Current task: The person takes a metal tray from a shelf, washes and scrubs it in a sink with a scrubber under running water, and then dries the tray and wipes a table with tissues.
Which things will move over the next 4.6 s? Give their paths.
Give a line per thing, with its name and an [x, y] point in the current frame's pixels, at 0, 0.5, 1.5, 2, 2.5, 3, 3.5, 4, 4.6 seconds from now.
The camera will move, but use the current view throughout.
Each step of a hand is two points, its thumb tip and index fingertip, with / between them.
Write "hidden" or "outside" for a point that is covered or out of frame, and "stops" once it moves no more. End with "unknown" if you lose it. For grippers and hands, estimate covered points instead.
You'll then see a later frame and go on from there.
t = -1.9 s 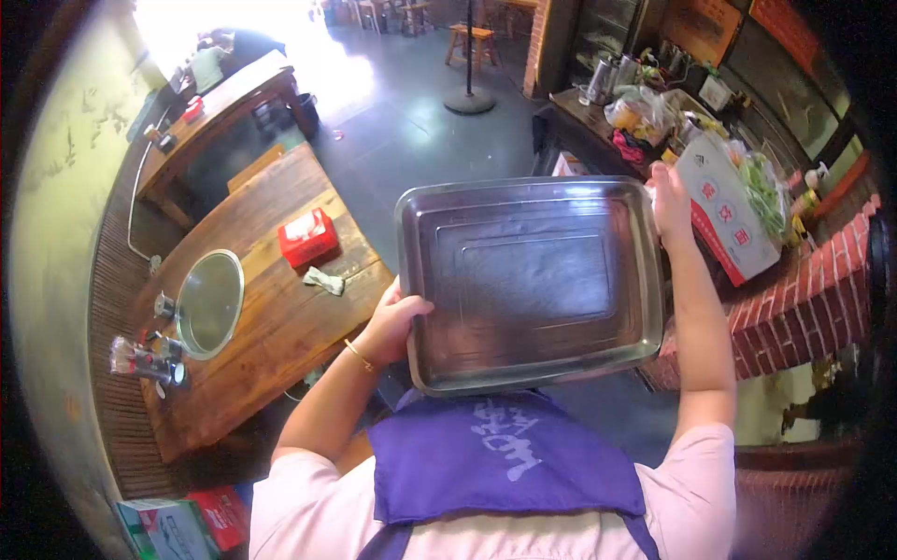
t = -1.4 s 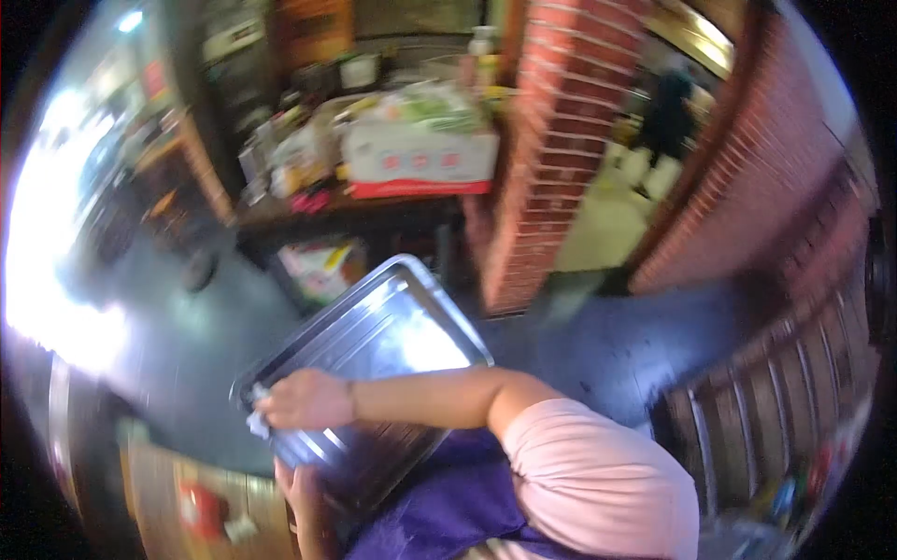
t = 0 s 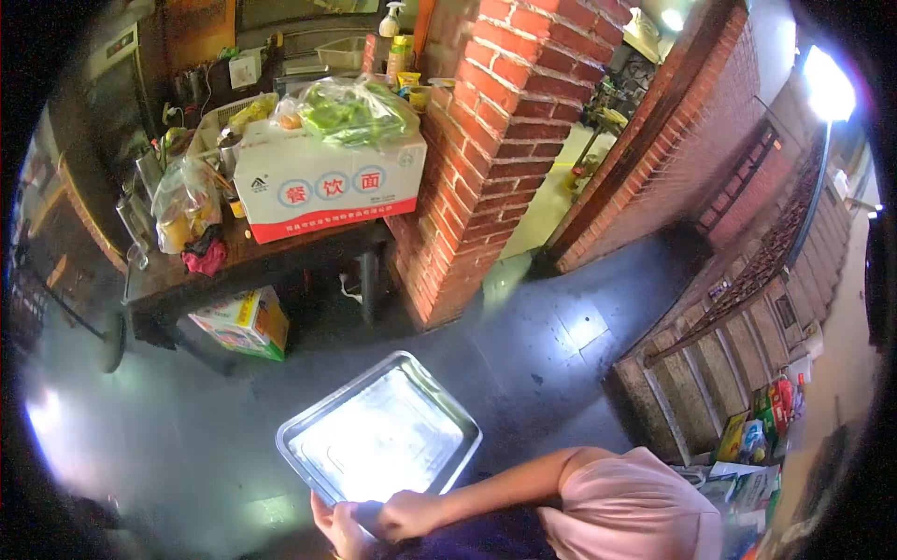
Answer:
rectangular metal tray: [380, 441] [329, 414] [292, 364] [434, 339] [393, 369] [369, 397] [387, 294] [256, 339] outside
small crumpled tissue wad: [370, 518] [266, 390] [329, 336] [343, 264] [412, 278] [462, 375] [348, 363] [343, 434] [174, 432]
left hand: [340, 506]/[321, 487] [269, 452]/[268, 436] [245, 428]/[232, 401] [382, 401]/[362, 363] [361, 451]/[325, 428] [328, 484]/[307, 469] [417, 435]/[381, 405] [362, 483]/[296, 486] outside
right hand: [394, 532]/[396, 526] [271, 412]/[266, 395] [333, 349]/[326, 338] [348, 305]/[352, 282] [416, 287]/[422, 284] [453, 377]/[463, 388] [339, 351]/[326, 383] [329, 458]/[318, 460] [175, 432]/[158, 434]

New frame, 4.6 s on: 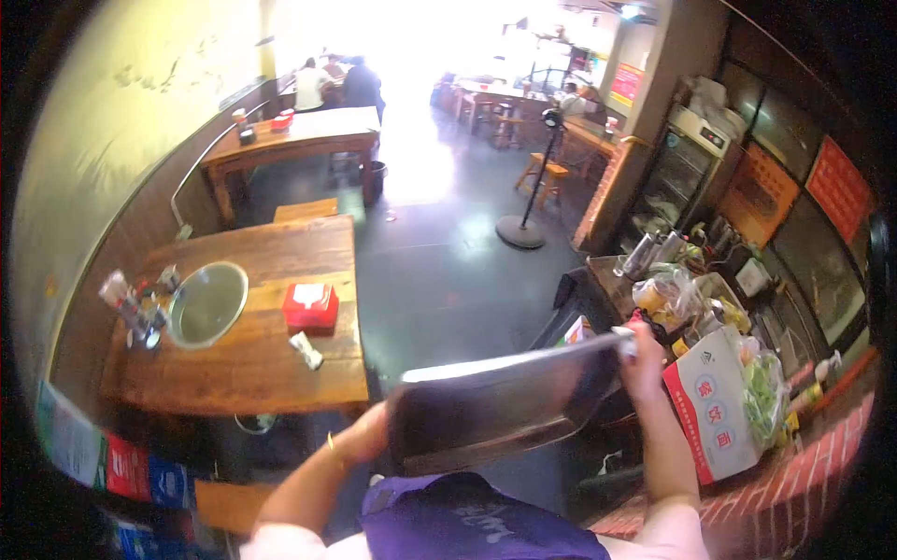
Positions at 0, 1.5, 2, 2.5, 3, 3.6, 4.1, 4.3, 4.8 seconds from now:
rectangular metal tray: [505, 403] [227, 380] [230, 370] [211, 339] [304, 333] [473, 542] outside outside hidden
bunch of larger white tissues: hidden [306, 275] [311, 308] [238, 253] [241, 334] outside outside outside hidden
left hand: [384, 401]/[414, 393] [230, 424]/[233, 429] [209, 408]/[216, 410] [181, 381]/[187, 380] [232, 367]/[245, 363] [399, 512]/[404, 508] outside outside outside
right hand: [622, 342]/[625, 330] [312, 259]/[308, 261] [316, 305]/[314, 302] [243, 266]/[243, 261] [240, 378]/[228, 353] outside outside outside unknown

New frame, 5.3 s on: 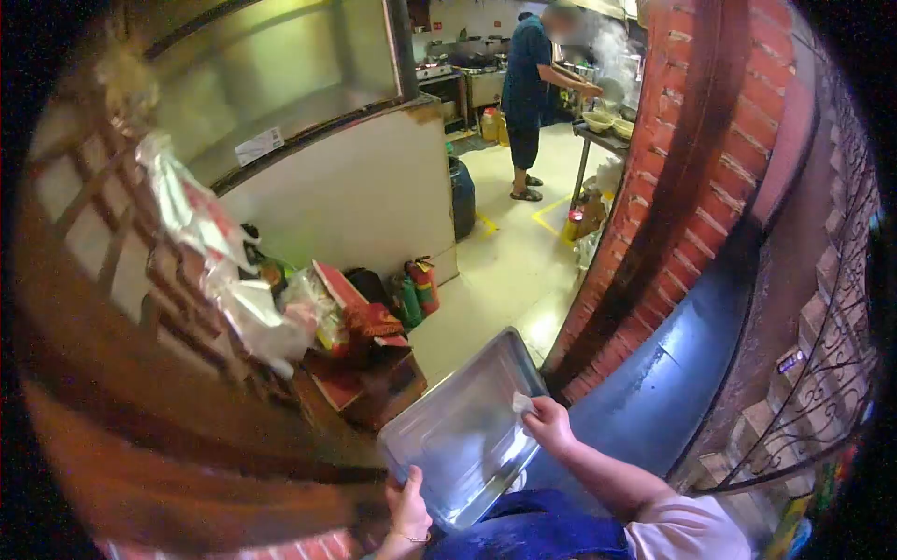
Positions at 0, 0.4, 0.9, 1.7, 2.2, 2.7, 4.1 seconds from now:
rectangular metal tray: [462, 430] [490, 319] [475, 232] [447, 218] [430, 211] [440, 217] [429, 222]
bunch of larger white tissues: [523, 407] [483, 340] [446, 263] [451, 199] [418, 228] [436, 172] [459, 192]
left hand: [412, 469]/[409, 461] [430, 348]/[434, 351] [420, 239]/[424, 245] [417, 233]/[415, 237] [394, 242]/[392, 241] [403, 249]/[403, 250] [401, 252]/[392, 249]
right hand: [522, 419]/[524, 409] [474, 355]/[472, 342] [437, 279]/[436, 280] [455, 203]/[449, 199] [421, 230]/[422, 238] [435, 187]/[430, 169] [462, 204]/[460, 202]

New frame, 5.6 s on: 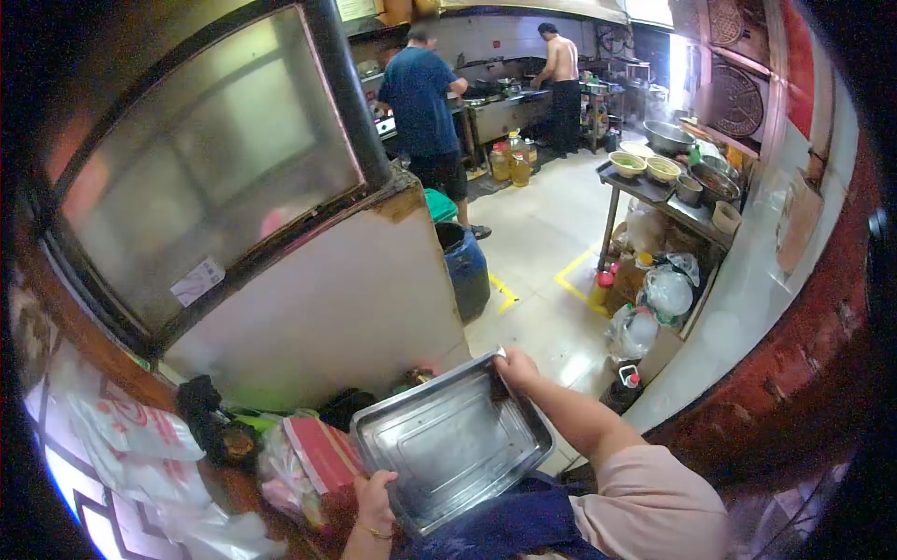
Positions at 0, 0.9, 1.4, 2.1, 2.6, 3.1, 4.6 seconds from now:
rectangular metal tray: [451, 442] [436, 436] [345, 366] [273, 382] [352, 349] [221, 364] outside
bunch of larger white tissues: [500, 356] [520, 422] [379, 434] [408, 381] [379, 414] [350, 445] outside
left hand: [392, 473]/[386, 461] [396, 497]/[376, 473] [351, 477]/[303, 457] [284, 534]/[273, 489] [368, 480]/[336, 466] [313, 459]/[282, 453] outside
right hand: [493, 359]/[497, 359] [513, 417]/[513, 427] [382, 426]/[378, 438] [395, 393]/[397, 396] [371, 349]/[363, 366] [341, 463]/[347, 477] outside

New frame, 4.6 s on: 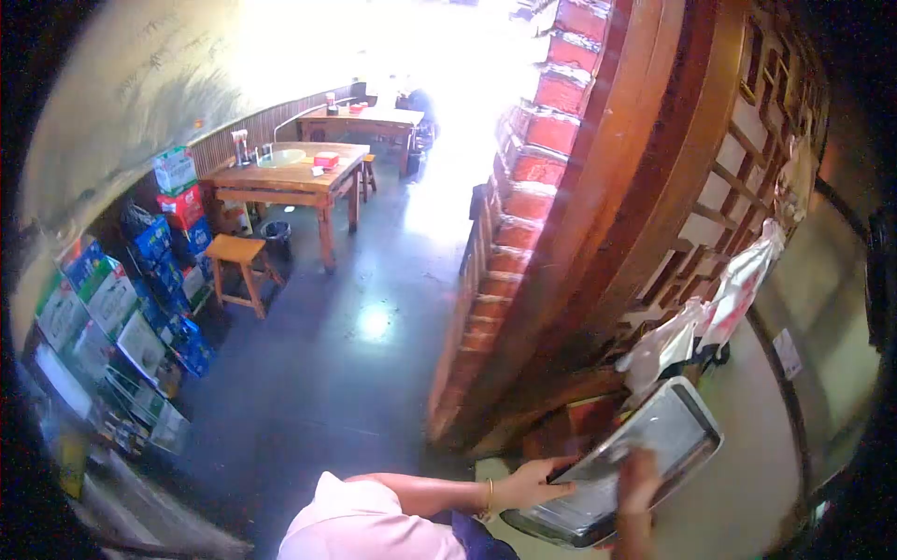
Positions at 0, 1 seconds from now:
rectangular metal tray: [624, 469] [287, 335]
bunch of larger white tissues: [619, 451] [304, 421]
left hand: [573, 489]/[578, 460] [243, 349]/[251, 355]
right hand: [622, 466]/[624, 463] [293, 444]/[296, 439]

